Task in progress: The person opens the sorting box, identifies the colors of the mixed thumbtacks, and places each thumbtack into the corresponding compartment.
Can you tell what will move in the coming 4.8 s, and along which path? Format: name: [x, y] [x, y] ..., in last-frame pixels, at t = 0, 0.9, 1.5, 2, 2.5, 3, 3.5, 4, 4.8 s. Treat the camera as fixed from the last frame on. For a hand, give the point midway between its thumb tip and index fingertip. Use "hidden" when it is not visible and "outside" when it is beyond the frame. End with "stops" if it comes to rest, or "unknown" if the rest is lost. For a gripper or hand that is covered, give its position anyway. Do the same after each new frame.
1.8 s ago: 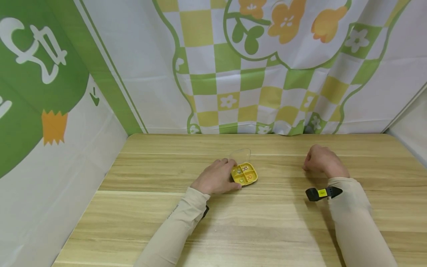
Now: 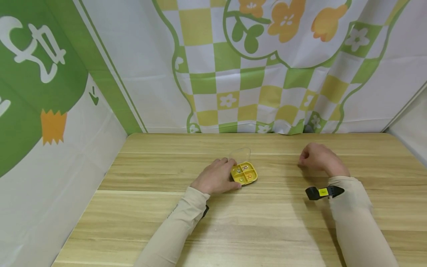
small green thumbtack: hidden hidden hidden hidden [274, 160] [266, 161] [259, 163] [252, 167] [247, 171]
right hand: [292, 162] [285, 160] [279, 158] [273, 158] [267, 158] [259, 160] [252, 163] [246, 167] [242, 170]

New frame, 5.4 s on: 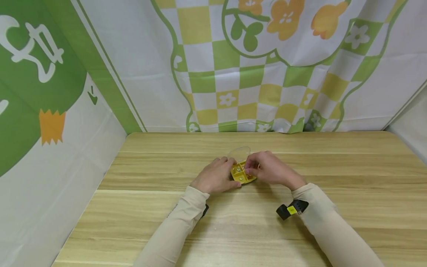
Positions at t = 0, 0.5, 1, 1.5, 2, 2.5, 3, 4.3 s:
right hand: [240, 170] [238, 173] [236, 174] [236, 175] [236, 176] [235, 175] [235, 175] [251, 159]

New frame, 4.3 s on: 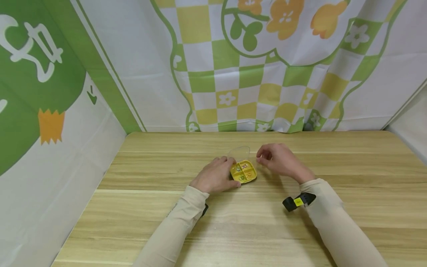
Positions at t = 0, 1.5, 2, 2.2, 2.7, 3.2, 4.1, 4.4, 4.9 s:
right hand: [250, 158] [245, 150] [245, 149] [245, 148] [245, 148] [244, 149] stops

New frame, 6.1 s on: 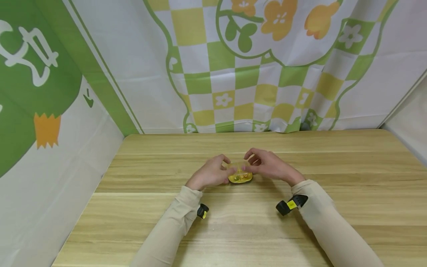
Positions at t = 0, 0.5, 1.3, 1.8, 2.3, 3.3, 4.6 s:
left hand: [227, 165] [229, 170] [231, 175] [232, 175] [232, 175] [231, 179] [231, 175]
right hand: [237, 163] [236, 167] [237, 172] [236, 175] [236, 174] [236, 176] [237, 171]

